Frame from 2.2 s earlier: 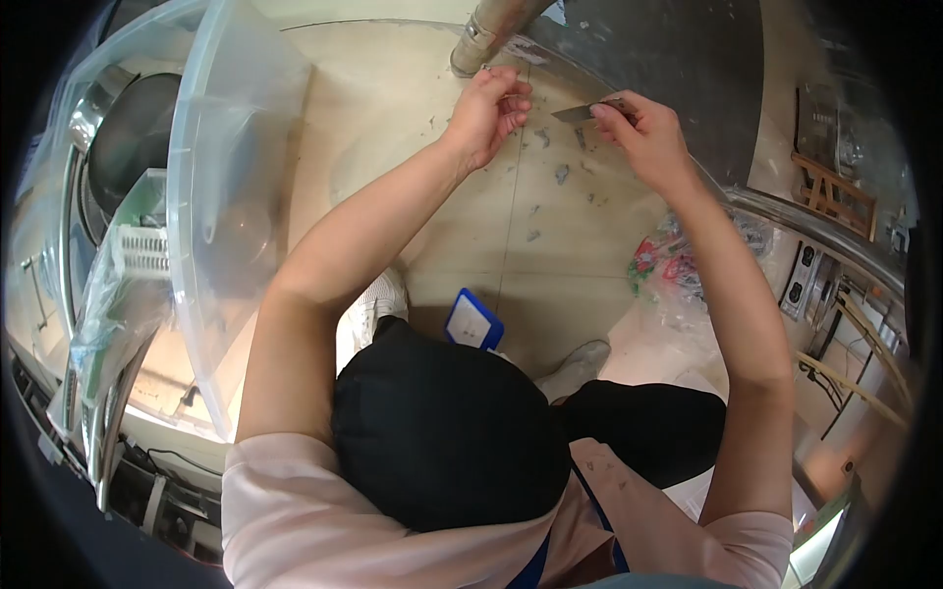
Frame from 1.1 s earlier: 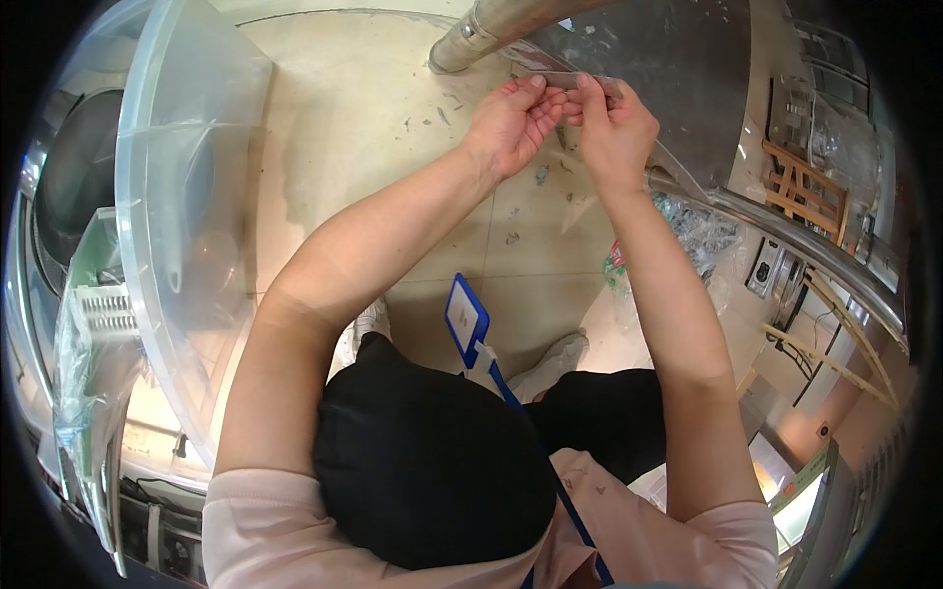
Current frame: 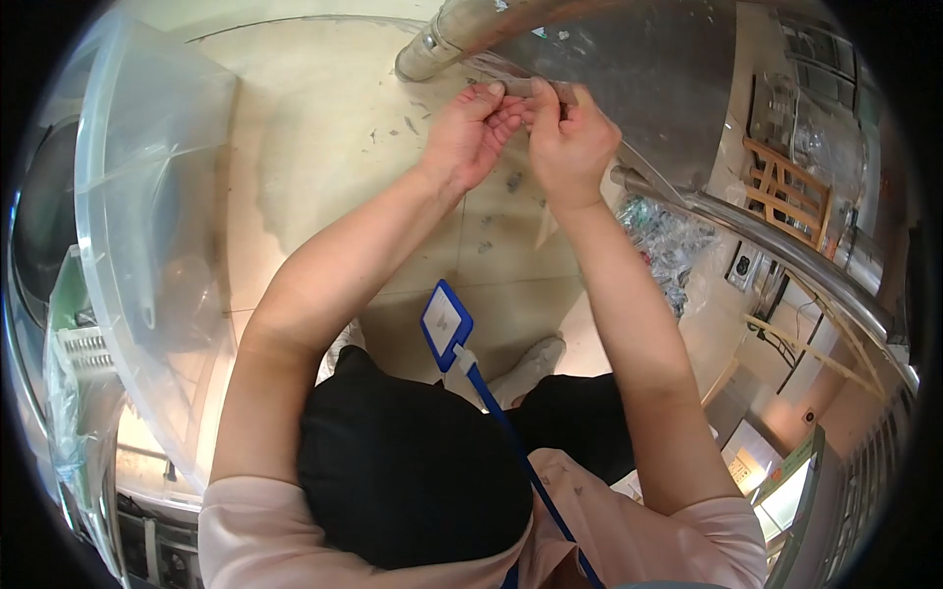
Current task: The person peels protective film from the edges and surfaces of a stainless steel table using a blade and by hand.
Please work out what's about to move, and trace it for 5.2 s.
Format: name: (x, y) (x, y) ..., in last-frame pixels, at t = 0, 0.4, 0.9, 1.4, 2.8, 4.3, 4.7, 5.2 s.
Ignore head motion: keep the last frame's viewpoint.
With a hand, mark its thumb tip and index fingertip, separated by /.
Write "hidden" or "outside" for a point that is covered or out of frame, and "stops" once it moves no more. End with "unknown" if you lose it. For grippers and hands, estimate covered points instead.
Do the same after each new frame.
metal utility blade: (532, 88) (527, 91) (542, 110) (560, 102) (543, 92) (542, 93) (529, 90) (515, 85)
left hand: (494, 84)/(503, 91) (483, 83)/(488, 91) (499, 88)/(506, 91) (516, 90)/(519, 93) (494, 83)/(501, 86) (491, 81)/(494, 83) (482, 80)/(485, 84) (472, 81)/(480, 88)
right hand: (539, 86)/(546, 104) (534, 90)/(527, 95) (553, 114)/(549, 110) (579, 105)/(565, 105) (554, 94)/(546, 93) (555, 97)/(545, 99) (541, 88)/(532, 98) (525, 82)/(520, 88)

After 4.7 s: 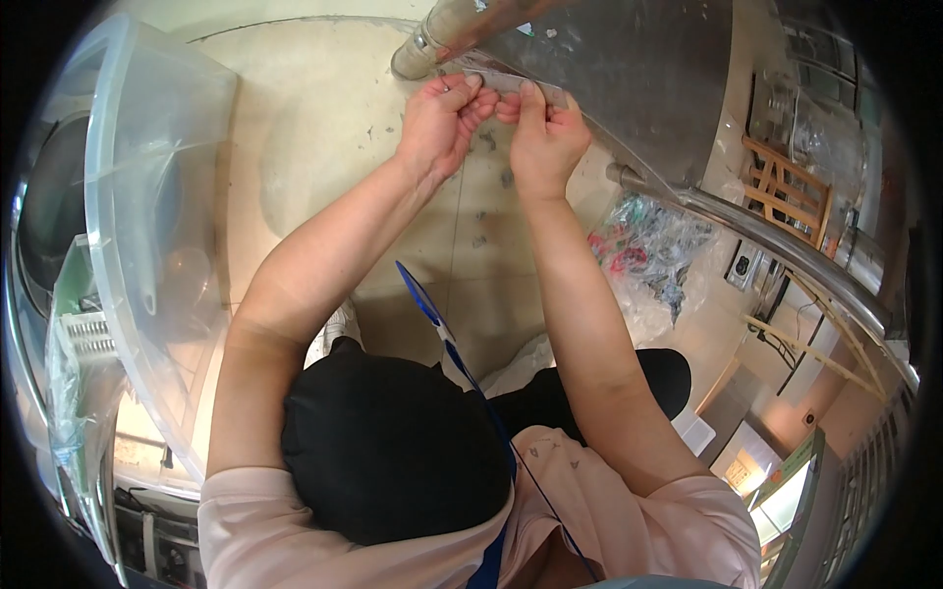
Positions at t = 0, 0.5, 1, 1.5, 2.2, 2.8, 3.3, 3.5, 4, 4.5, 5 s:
metal utility blade: (517, 85) (503, 81) (479, 88) (559, 112) (520, 96) (530, 98) (528, 90) (529, 89) (543, 91) (542, 98) (538, 86)
left hand: (471, 77)/(475, 80) (462, 78)/(470, 84) (430, 74)/(449, 80) (479, 67)/(477, 88) (457, 87)/(468, 99) (490, 83)/(497, 90) (487, 80)/(494, 87) (483, 80)/(494, 87) (496, 87)/(504, 89) (492, 82)/(502, 88) (490, 79)/(498, 84)
right hand: (528, 83)/(519, 93) (512, 78)/(507, 84) (491, 84)/(488, 92) (563, 107)/(560, 115) (533, 97)/(524, 98) (548, 102)/(540, 98) (544, 93)/(532, 95) (545, 91)/(532, 95) (558, 91)/(546, 96) (556, 101)/(545, 103) (555, 89)/(543, 94)

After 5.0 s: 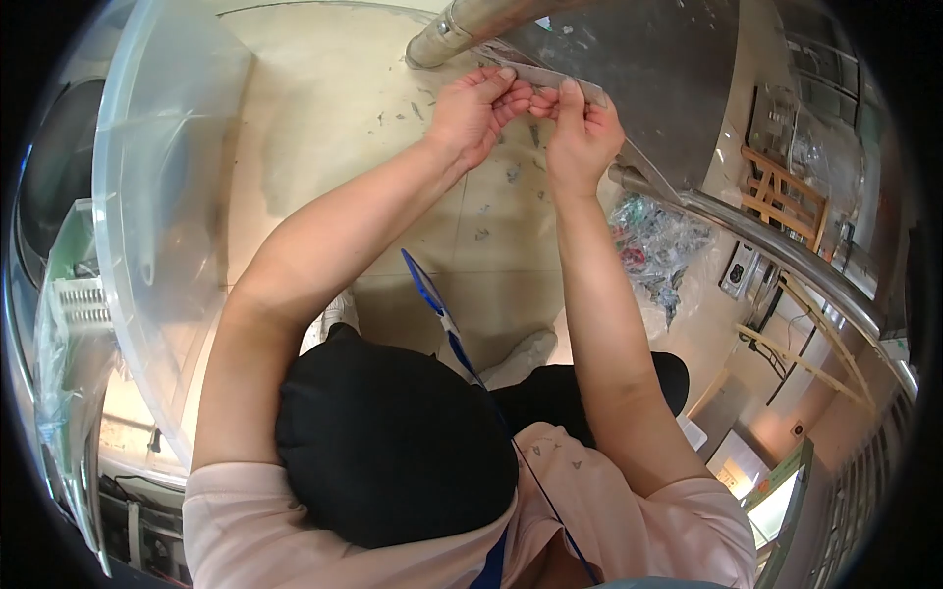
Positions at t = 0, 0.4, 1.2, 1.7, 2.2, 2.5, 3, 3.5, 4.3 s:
metal utility blade: (554, 80) (550, 77) (552, 82) (531, 64) (537, 62) (532, 61) (565, 83) (568, 98) (582, 153)
strip of clear protective film: (491, 53) (491, 53) (491, 53) (491, 53) (491, 53) (491, 53) (495, 55) (505, 67) (487, 53)
left hand: (507, 70)/(514, 75) (501, 70)/(508, 72) (504, 72)/(513, 77) (484, 60)/(494, 66) (487, 59)/(499, 66) (484, 59)/(498, 65) (458, 61)/(474, 72) (514, 72)/(518, 79) (471, 61)/(480, 77)
right hand: (570, 82)/(558, 87) (561, 78)/(550, 82) (560, 82)/(553, 83) (540, 61)/(534, 65) (547, 60)/(539, 62) (538, 57)/(538, 62) (571, 85)/(566, 91) (578, 93)/(571, 99) (597, 148)/(588, 156)

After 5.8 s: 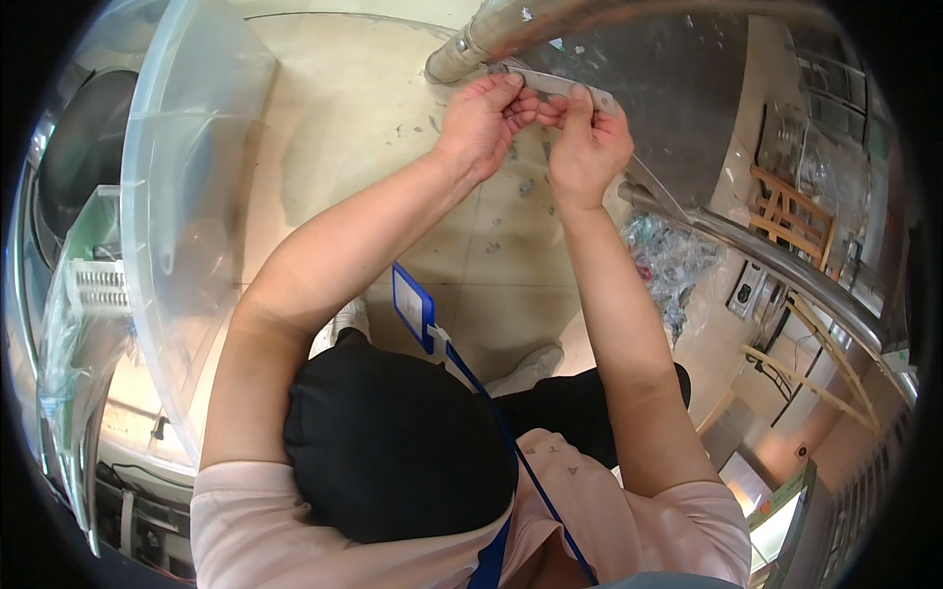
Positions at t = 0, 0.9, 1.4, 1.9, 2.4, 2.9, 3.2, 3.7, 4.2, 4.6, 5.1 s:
metal utility blade: (563, 87) (545, 77) (533, 74) (522, 70) (535, 99) (546, 128) (535, 99) (541, 93) (547, 89) (555, 97) (557, 97)
strip of clear protective film: (504, 66) (504, 66) (504, 66) (504, 66) (497, 106) (490, 142) (486, 119) hidden hidden hidden hidden
left hand: (514, 76)/(523, 87) (504, 73)/(517, 84) (497, 73)/(508, 82) (492, 72)/(502, 80) (475, 83)/(491, 90) (481, 116)/(470, 124) (477, 97)/(482, 98) (500, 84)/(508, 88) (502, 79)/(509, 89) (511, 85)/(519, 94) (515, 87)/(523, 98)
right hand: (580, 88)/(567, 95) (557, 76)/(555, 80) (546, 73)/(543, 79) (531, 65)/(530, 67) (487, 88)/(489, 86) (559, 119)/(554, 129) (543, 101)/(536, 106) (555, 96)/(543, 101) (558, 92)/(548, 96) (564, 97)/(556, 101) (572, 103)/(561, 106)

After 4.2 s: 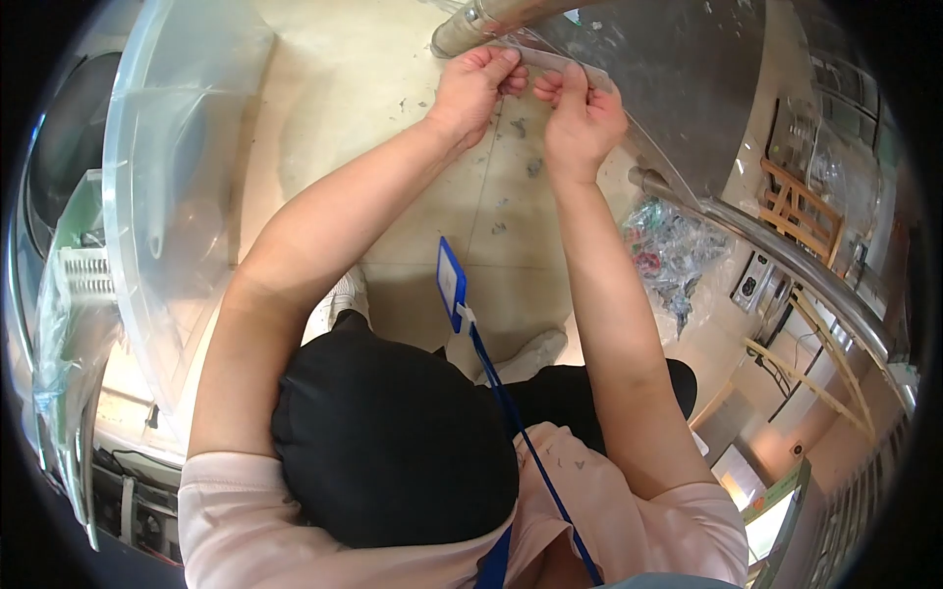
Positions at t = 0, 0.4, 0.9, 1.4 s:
right hand: (573, 67)/(563, 71) (580, 71)/(571, 76) (588, 79)/(576, 82) (587, 71)/(577, 73)

